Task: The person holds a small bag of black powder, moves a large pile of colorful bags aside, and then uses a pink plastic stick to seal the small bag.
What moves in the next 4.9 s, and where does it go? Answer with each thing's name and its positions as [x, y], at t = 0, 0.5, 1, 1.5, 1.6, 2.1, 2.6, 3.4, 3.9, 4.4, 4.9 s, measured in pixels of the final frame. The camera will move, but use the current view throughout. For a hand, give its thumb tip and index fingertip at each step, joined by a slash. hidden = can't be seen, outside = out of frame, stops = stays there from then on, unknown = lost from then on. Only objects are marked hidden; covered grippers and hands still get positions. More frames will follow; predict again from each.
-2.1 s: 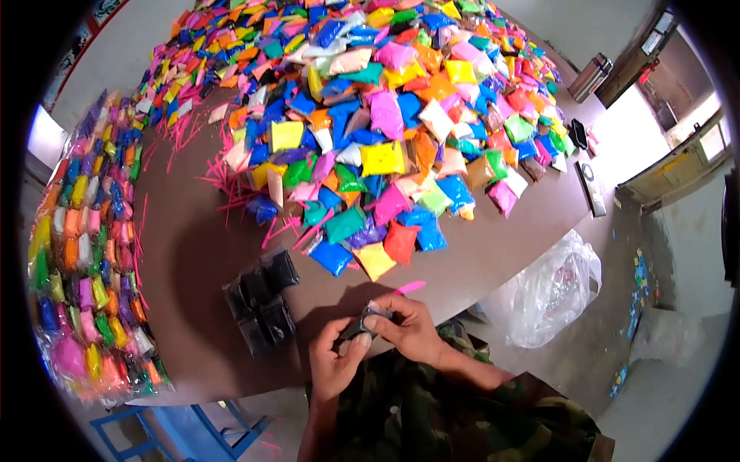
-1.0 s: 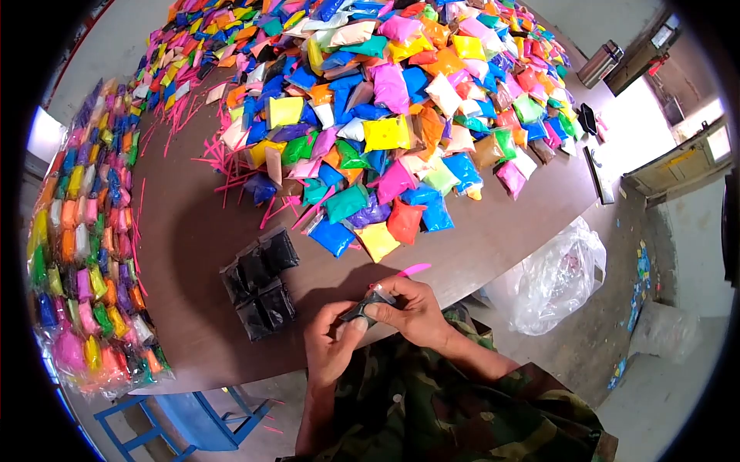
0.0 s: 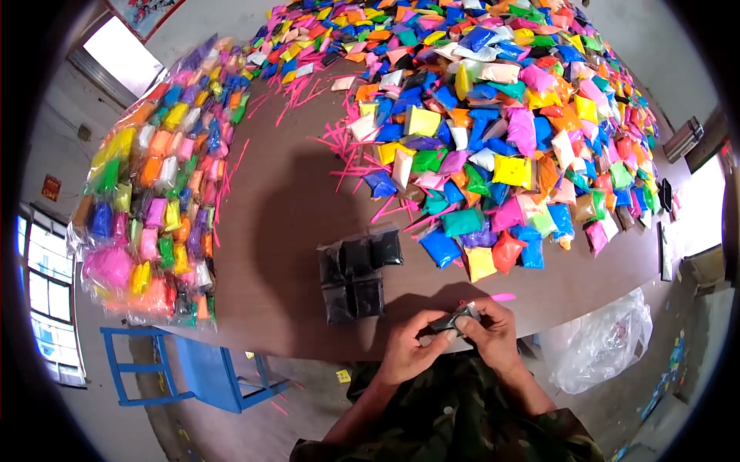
small bag of black powder: [453, 321] [450, 320] [447, 319] [447, 319] [444, 319] [454, 322] [454, 314] [449, 308] stops
left hand: [449, 332]/[445, 319] [449, 329]/[444, 318] [447, 330]/[443, 322] [440, 327]/[438, 322] [437, 327]/[436, 320] [440, 320]/[443, 313] [444, 316]/[442, 313] [442, 318]/[427, 310] [450, 317]/[436, 312] [443, 317]/[431, 306] [427, 322]/[422, 308]

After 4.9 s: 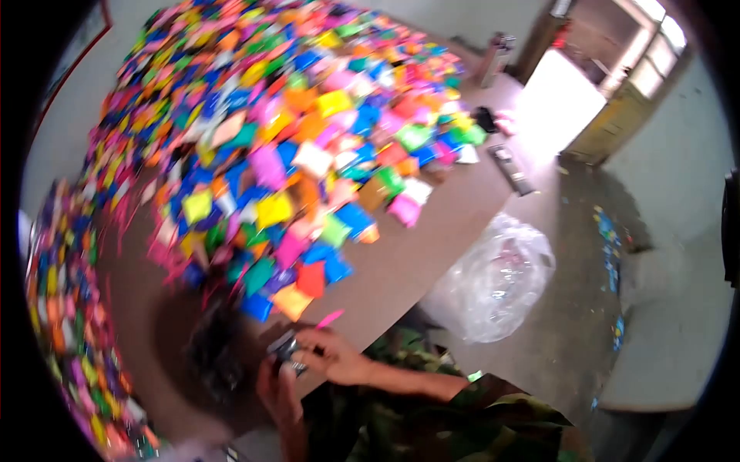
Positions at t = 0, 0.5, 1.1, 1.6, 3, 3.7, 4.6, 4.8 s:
small bag of black powder: [286, 350] [286, 355] [290, 355] [291, 354] [290, 353] [292, 358] [291, 354] [315, 345]
left hand: [282, 370]/[276, 359] [289, 360]/[285, 354] [296, 366]/[290, 358] [301, 368]/[295, 360] [295, 365]/[292, 360] [292, 364]/[289, 356] [296, 362]/[293, 358] [290, 365]/[288, 358]
right hand: [296, 357]/[289, 352] [297, 359]/[291, 350] [297, 357]/[293, 352] [299, 357]/[295, 348] [301, 360]/[291, 341] [297, 362]/[292, 351] [297, 358]/[293, 347] [321, 343]/[318, 335]

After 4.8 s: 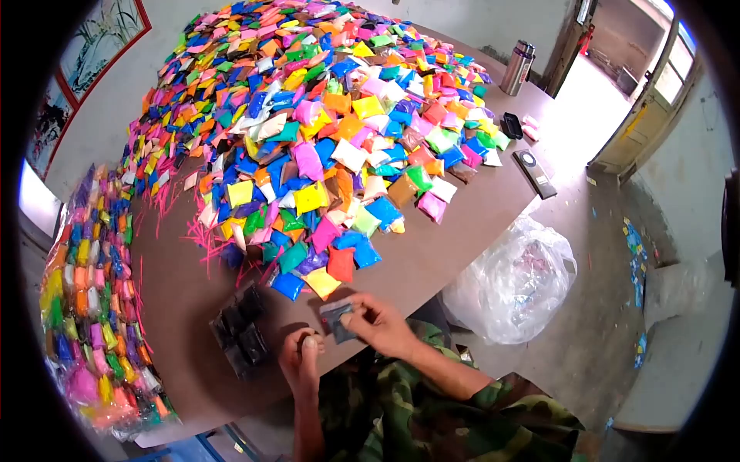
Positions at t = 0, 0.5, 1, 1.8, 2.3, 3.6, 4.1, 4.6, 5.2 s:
small bag of black powder: [339, 320] [385, 298] [379, 291] [384, 293] [354, 314] [359, 313] [360, 317] stops
pink plastic stick: [347, 301] [347, 301] [347, 301] [337, 303] [332, 300] [353, 304] [347, 311] [340, 308] [333, 316]
left hand: [312, 339]/[312, 333] [340, 331]/[335, 318] [340, 335]/[335, 324] [328, 324]/[330, 314] [324, 320]/[324, 317] [345, 315]/[342, 314] [338, 319]/[335, 321] [337, 318]/[333, 321] [330, 330]/[327, 334]
right hand: [344, 318]/[342, 311] [392, 306]/[393, 280] [384, 328]/[378, 294] [391, 333]/[385, 300] [372, 350]/[357, 324] [365, 340]/[357, 319] [373, 333]/[361, 319] [367, 329]/[360, 316] [363, 328]/[362, 312]

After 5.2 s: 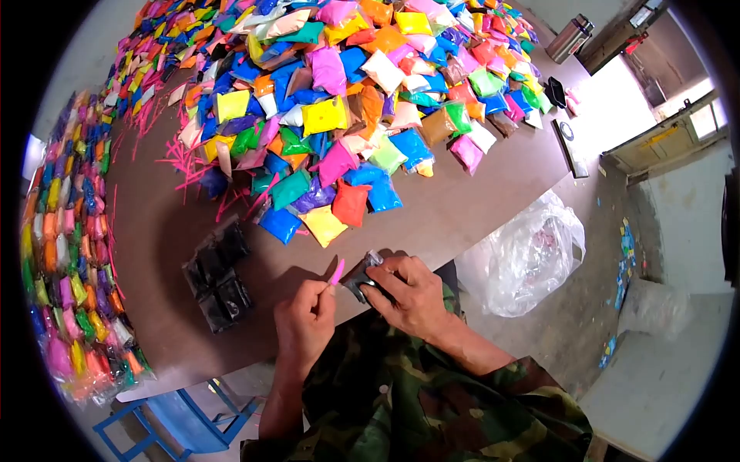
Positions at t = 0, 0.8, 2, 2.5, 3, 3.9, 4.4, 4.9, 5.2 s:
small bag of black powder: [362, 277] [356, 281] [354, 286] [351, 283] [349, 292] [378, 287] [368, 290] [369, 291] [365, 280]
pink plastic stick: [336, 274] [328, 278] [343, 288] [319, 284] [315, 283] [360, 282] [361, 282] [360, 270] [377, 282]
left hand: [329, 289]/[325, 294] [325, 294]/[321, 298] [333, 300]/[328, 302] [316, 300]/[312, 302] [310, 299]/[308, 301] [352, 295]/[349, 292] [353, 295]/[350, 295] [351, 282]/[348, 281] [366, 296]/[364, 296]
right hand: [371, 290]/[373, 271] [368, 294]/[373, 276] [363, 309]/[372, 280] [373, 315]/[370, 290] [367, 320]/[357, 297] [379, 286]/[391, 269] [382, 292]/[391, 282] stops

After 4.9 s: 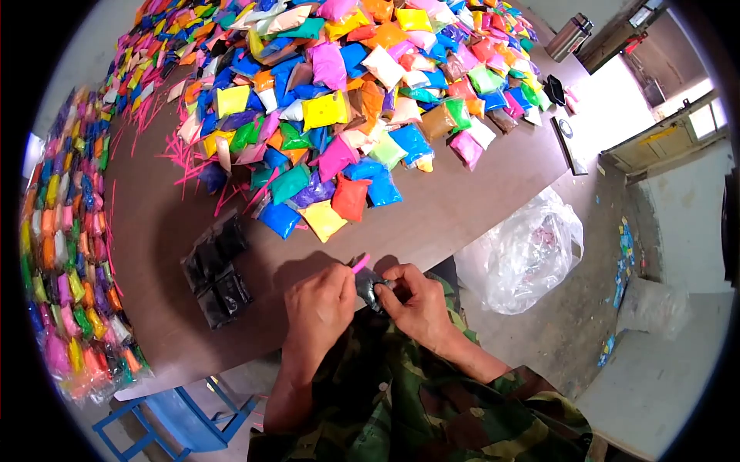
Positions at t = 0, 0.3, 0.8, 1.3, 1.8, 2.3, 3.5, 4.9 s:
small bag of black powder: [369, 286] [365, 276] [367, 269] [365, 273] [380, 275] [376, 271] [371, 271] [249, 278]
pink plastic stick: [360, 264] [377, 276] [359, 277] [325, 273] [366, 274] [373, 269] [364, 276] [172, 303]
left hand: [350, 276]/[348, 276] [366, 291]/[364, 291] [349, 287]/[345, 285] [320, 287]/[317, 288] [360, 287]/[355, 288] [363, 282]/[358, 285] [355, 290]/[352, 292] [173, 314]/[177, 315]
right hand: [379, 287]/[390, 277] [379, 287]/[391, 279] [377, 282]/[392, 288] [377, 287]/[366, 272] [383, 292]/[381, 269] [381, 290]/[382, 273] [377, 288]/[383, 272] [253, 286]/[261, 275]

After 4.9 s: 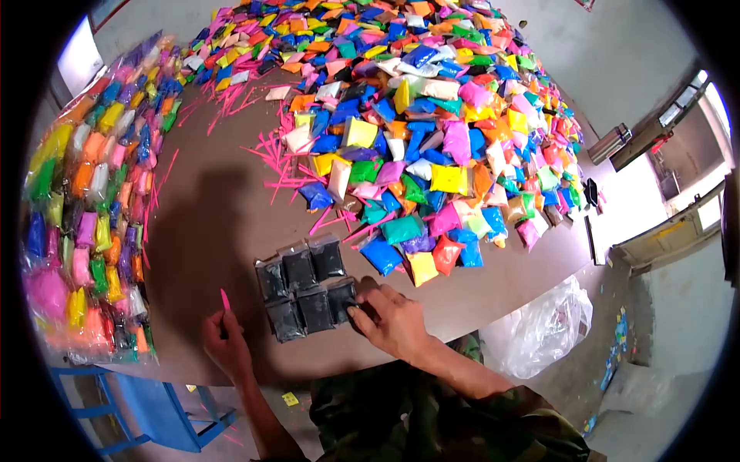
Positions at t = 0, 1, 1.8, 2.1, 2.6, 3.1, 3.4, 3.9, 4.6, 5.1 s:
pink plastic stick: [225, 301] [227, 302] [225, 303] [237, 309] [244, 326] stops
small bag of black powder: hidden hidden [371, 180] [431, 288] [427, 315] [437, 311] [442, 310] [439, 317] [433, 312] [440, 302]
left hand: [226, 312]/[228, 315] [227, 313]/[230, 318] [225, 313]/[224, 314] [235, 318]/[230, 317] [425, 341]/[418, 326] [432, 328]/[428, 325] [438, 319]/[432, 313] [438, 319]/[433, 316] [435, 322]/[433, 315] [445, 323]/[438, 310]
right hand: [356, 310]/[368, 302] [351, 101]/[343, 90] [390, 184]/[377, 183] [442, 293]/[428, 282] [433, 326]/[426, 312] [446, 322]/[447, 319] [451, 318]/[450, 313] [447, 320]/[442, 312] [447, 316]/[441, 308] [450, 310]/[444, 308]

